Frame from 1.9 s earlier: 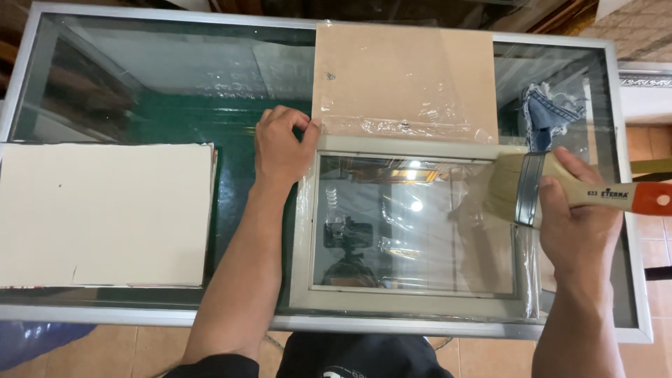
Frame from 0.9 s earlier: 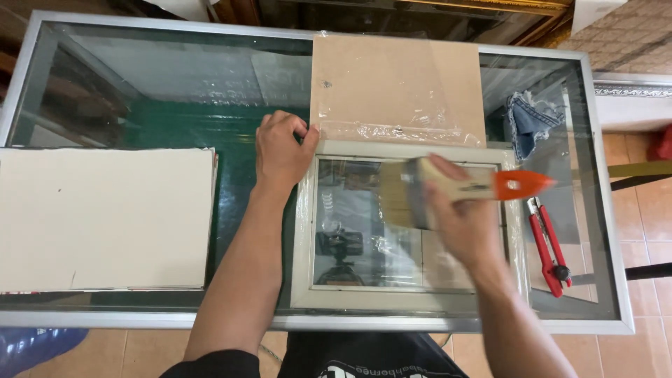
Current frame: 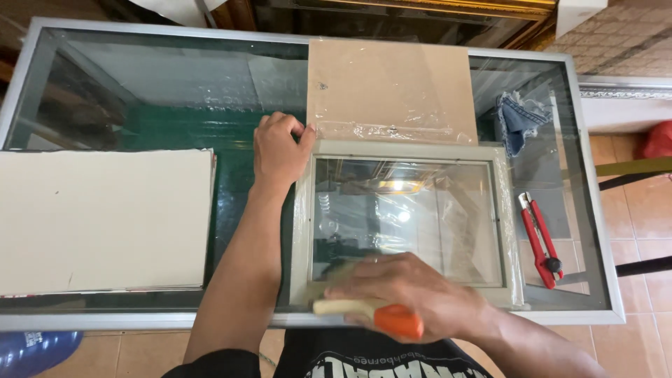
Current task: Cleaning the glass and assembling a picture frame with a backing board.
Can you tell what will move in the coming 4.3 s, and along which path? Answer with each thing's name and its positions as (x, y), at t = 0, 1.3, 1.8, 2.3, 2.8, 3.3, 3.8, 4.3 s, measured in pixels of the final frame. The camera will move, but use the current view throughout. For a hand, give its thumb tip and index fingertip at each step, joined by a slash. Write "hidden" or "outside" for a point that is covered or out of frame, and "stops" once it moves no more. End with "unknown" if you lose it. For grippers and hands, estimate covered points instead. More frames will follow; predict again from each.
wide paintbrush with orange-tipped handle: (359, 309) (559, 171) (487, 194) (339, 237) (415, 237) (561, 226) (456, 197) (340, 151)
right hand: (360, 305)/(334, 277) (531, 170)/(538, 162) (457, 190)/(454, 165) (323, 236)/(316, 209) (408, 249)/(409, 224) (528, 219)/(526, 206) (434, 196)/(431, 173) (325, 152)/(320, 133)

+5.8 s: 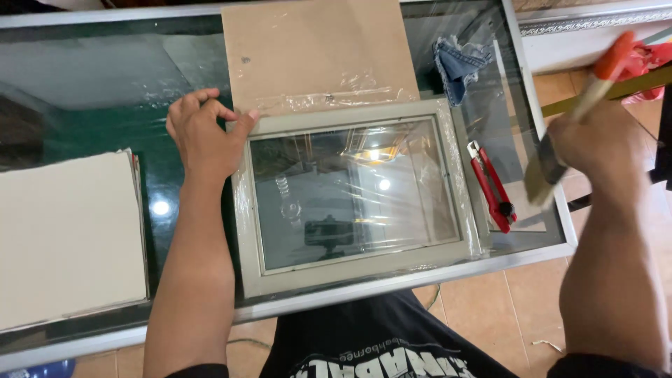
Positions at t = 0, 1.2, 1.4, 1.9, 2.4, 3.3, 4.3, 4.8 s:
wide paintbrush with orange-tipped handle: (575, 121) (473, 140) stops
cream picture frame with glass: (355, 194) (338, 190) (341, 189) (355, 189) (338, 199) stops
red tulip print with plain cream back: (67, 239) (40, 246) (44, 245) (49, 229) (60, 192) (301, 147) (354, 181) (346, 187)
left hand: (254, 115)/(234, 130) outside outside unknown
right hand: (566, 127)/(575, 132) (359, 128)/(360, 89) (363, 129)/(363, 89) (375, 131)/(378, 91) (348, 174)/(334, 114) (412, 141)/(415, 114) (453, 150)/(463, 129) (452, 192)/(462, 169)

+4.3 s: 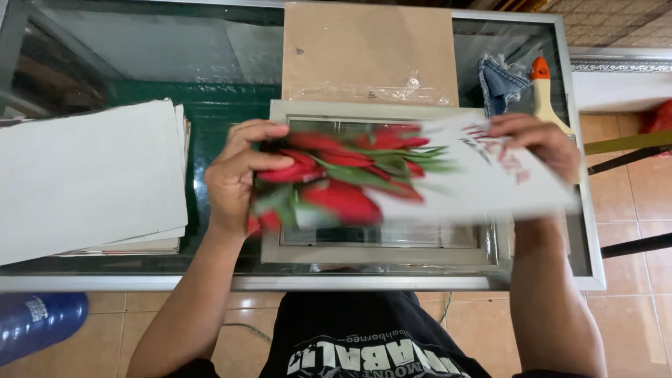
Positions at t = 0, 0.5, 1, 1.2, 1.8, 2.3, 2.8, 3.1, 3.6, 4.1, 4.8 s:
cream picture frame with glass: (382, 226) (382, 226) (382, 226) (382, 226) (382, 226) (382, 226) (382, 226) (382, 226) (382, 226) (379, 194) (378, 200)
red tulip print with plain cream back: (404, 173) (389, 182) (378, 194) stops
clear plastic wrap: (365, 82) (365, 82) (365, 82) (365, 82) (375, 80) (378, 69) (404, 74) (414, 83) (375, 192) (380, 194) (378, 198)
left hand: (301, 182)/(292, 170) (304, 197)/(265, 145) (312, 207)/(292, 169) (308, 189)/(288, 153) (337, 85)/(317, 31) (317, 52)/outside (316, 40)/(315, 37) (316, 51)/(314, 53) (333, 272)/(340, 231) (328, 281)/(339, 245) (382, 289)/(385, 253)
right hand: (498, 164)/(512, 146) (487, 209)/(501, 188) (450, 220)/(456, 210) (458, 198)/(463, 184) (420, 90)/(431, 74) (457, 66)/(474, 62) (503, 70)/(513, 69) (525, 94)/(549, 91) (455, 258)/(447, 245) (434, 282)/(436, 250) (426, 135)/(431, 115)

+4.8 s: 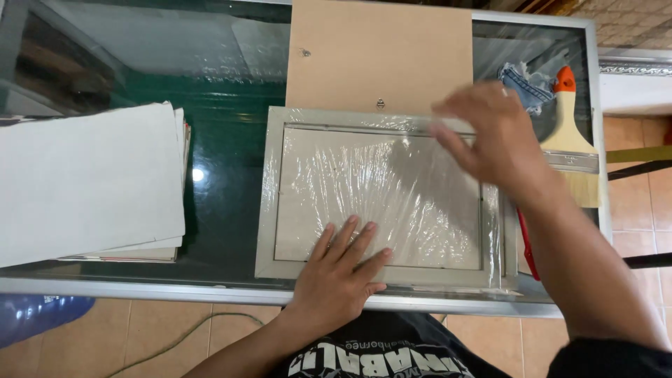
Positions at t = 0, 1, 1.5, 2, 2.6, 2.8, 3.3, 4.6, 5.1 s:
clear plastic wrap: (380, 194) (378, 188) (376, 194) (386, 211) (399, 224) (372, 226) (380, 247) hidden hidden
brown backing board with metal hangers: (380, 58) outside (352, 63) (327, 98) (330, 106) (367, 118) (377, 153) (382, 206) (382, 206)
left hand: (382, 287)/(386, 251) (391, 279)/(388, 252) (388, 282)/(389, 251) (387, 287)/(392, 254) (389, 281)/(390, 256) (390, 283)/(381, 251) (390, 280)/(368, 248) (319, 245)/(282, 202) (326, 245)/(288, 194)
right hand: (433, 129)/(439, 109) (398, 13)/outside (380, 11)/(384, 1) (396, 61)/(405, 76) (408, 73)/(422, 89) (433, 82)/(443, 92) (425, 104)/(436, 108) (460, 244)/(464, 212) (451, 230)/(466, 202)

